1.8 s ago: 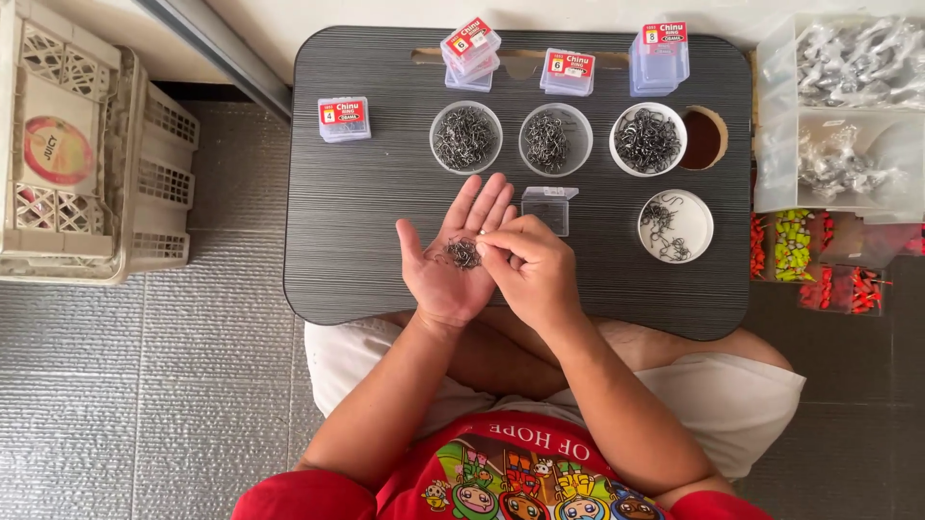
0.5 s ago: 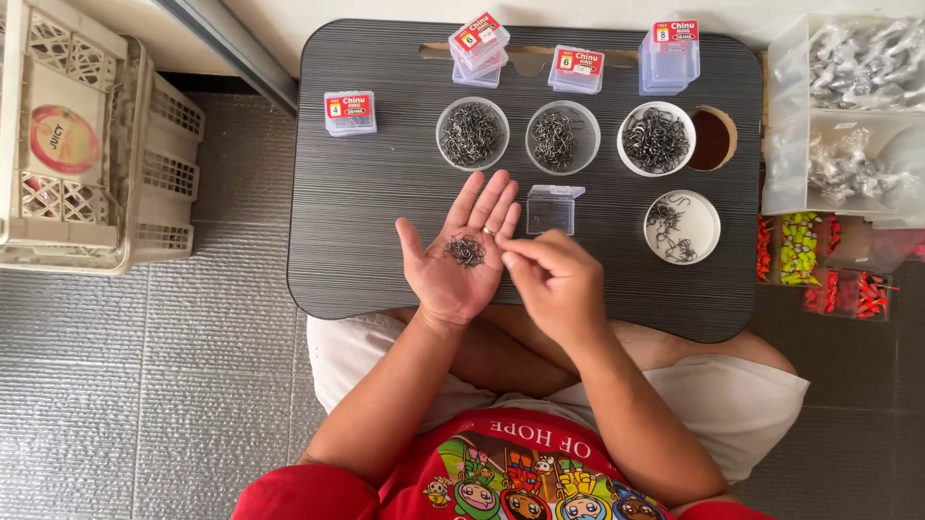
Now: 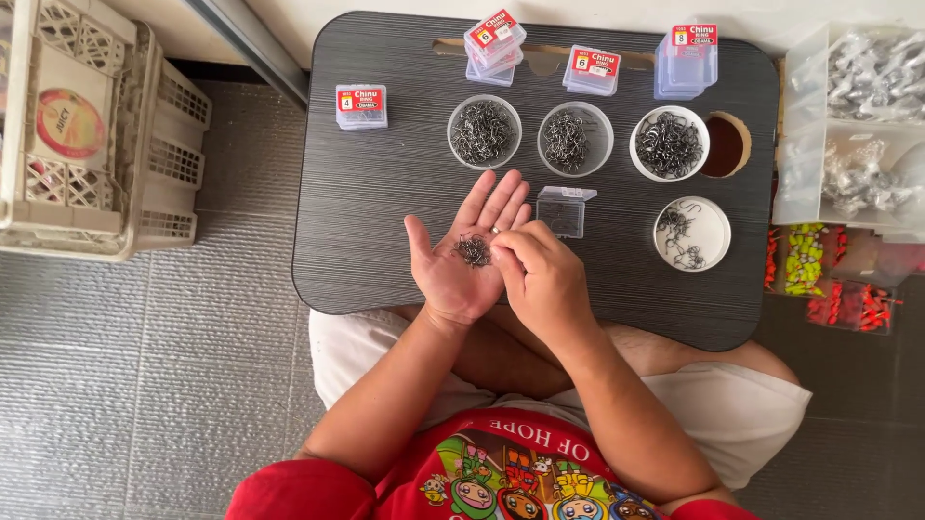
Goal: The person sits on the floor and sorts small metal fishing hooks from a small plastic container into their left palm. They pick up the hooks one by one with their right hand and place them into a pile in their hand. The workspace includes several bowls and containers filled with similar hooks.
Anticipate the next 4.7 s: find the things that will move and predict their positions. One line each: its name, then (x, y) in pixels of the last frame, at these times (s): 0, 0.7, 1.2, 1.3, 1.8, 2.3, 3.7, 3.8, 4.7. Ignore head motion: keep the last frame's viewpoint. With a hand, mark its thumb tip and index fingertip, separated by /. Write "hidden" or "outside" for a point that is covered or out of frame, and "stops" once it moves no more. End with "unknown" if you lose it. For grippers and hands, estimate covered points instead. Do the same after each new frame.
right hand: (493, 246)/(493, 244) (492, 241)/(492, 239) (558, 245)/(554, 240) (580, 244)/(579, 237) (510, 246)/(500, 239) (480, 232)/(479, 228) (556, 246)/(558, 229) (528, 249)/(520, 242) (497, 263)/(494, 258)

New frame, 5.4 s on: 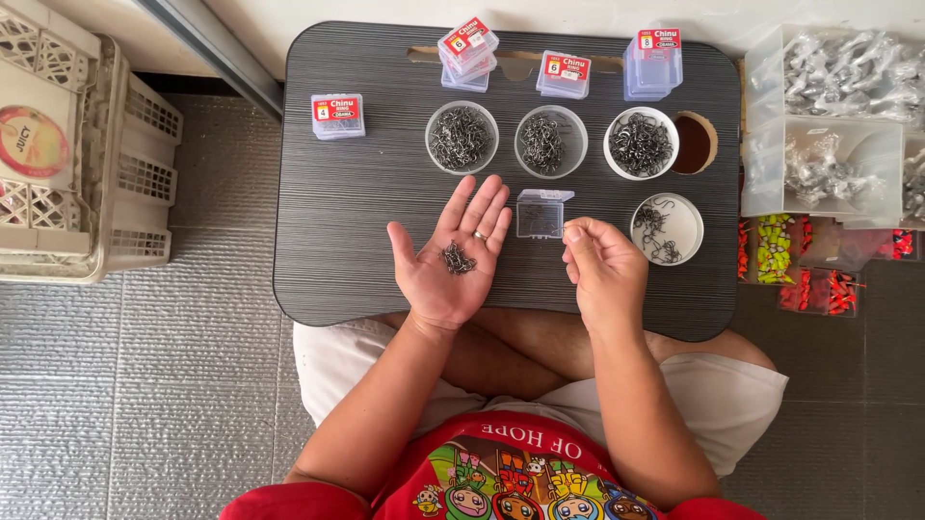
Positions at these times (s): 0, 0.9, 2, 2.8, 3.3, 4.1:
right hand: (575, 234)/(569, 226) (470, 262)/(473, 261) (525, 249)/(519, 249) (494, 253)/(488, 248) (477, 254)/(469, 251) (539, 238)/(526, 230)

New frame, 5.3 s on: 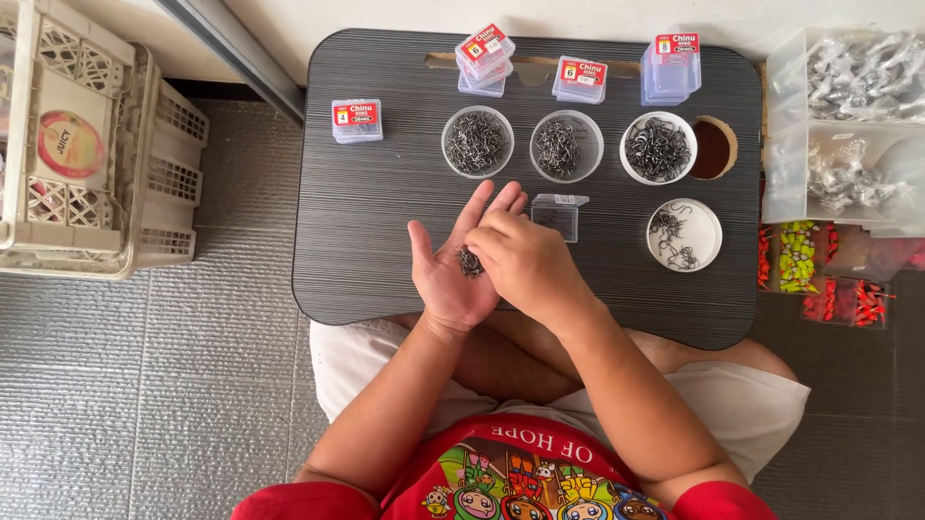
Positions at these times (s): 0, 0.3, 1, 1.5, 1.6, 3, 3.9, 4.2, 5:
right hand: (472, 240)/(464, 237) (489, 256)/(480, 254) (503, 277)/(490, 276) (499, 275)/(490, 278) (500, 277)/(492, 279) (553, 241)/(560, 219) (538, 245)/(536, 244) (585, 238)/(584, 237) (482, 254)/(475, 244)

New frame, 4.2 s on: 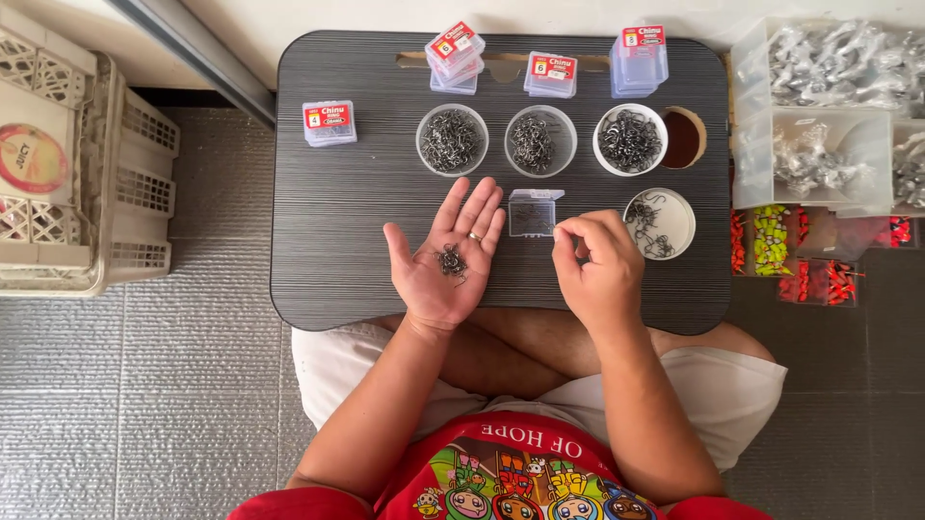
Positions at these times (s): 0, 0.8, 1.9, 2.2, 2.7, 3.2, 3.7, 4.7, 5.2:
right hand: (559, 229)/(558, 228) (458, 250)/(450, 241) (478, 258)/(470, 262) (503, 255)/(492, 254) (556, 225)/(547, 215) (485, 264)/(471, 250) (471, 258)/(467, 257) (549, 226)/(544, 221) (466, 264)/(461, 257)

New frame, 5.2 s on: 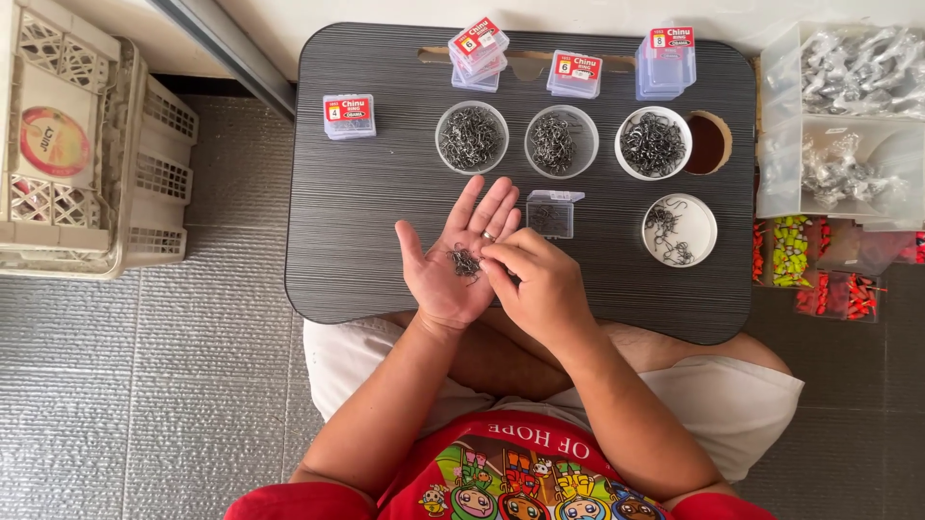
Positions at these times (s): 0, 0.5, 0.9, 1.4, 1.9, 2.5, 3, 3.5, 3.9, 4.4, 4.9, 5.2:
right hand: (485, 262)/(480, 254) (525, 250)/(516, 243) (577, 229)/(571, 222) (551, 234)/(553, 219) (486, 269)/(478, 262) (462, 249)/(459, 240) (478, 262)/(475, 260) (549, 244)/(543, 237) (567, 230)/(576, 216) (478, 259)/(473, 251) (498, 255)/(493, 255) (538, 248)/(531, 242)

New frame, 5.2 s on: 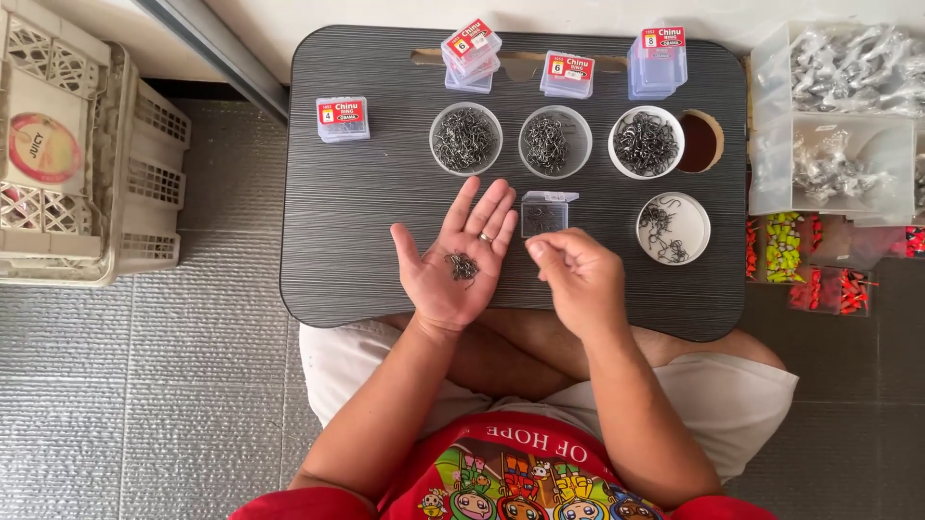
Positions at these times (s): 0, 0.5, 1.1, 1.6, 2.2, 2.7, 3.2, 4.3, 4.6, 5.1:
right hand: (536, 247)/(528, 241) (553, 231)/(554, 219) (480, 265)/(477, 258) (468, 272)/(471, 266) (479, 261)/(473, 260) (491, 254)/(485, 252) (492, 259)/(488, 258) (489, 247)/(479, 248) (501, 249)/(490, 254) (584, 235)/(579, 230)

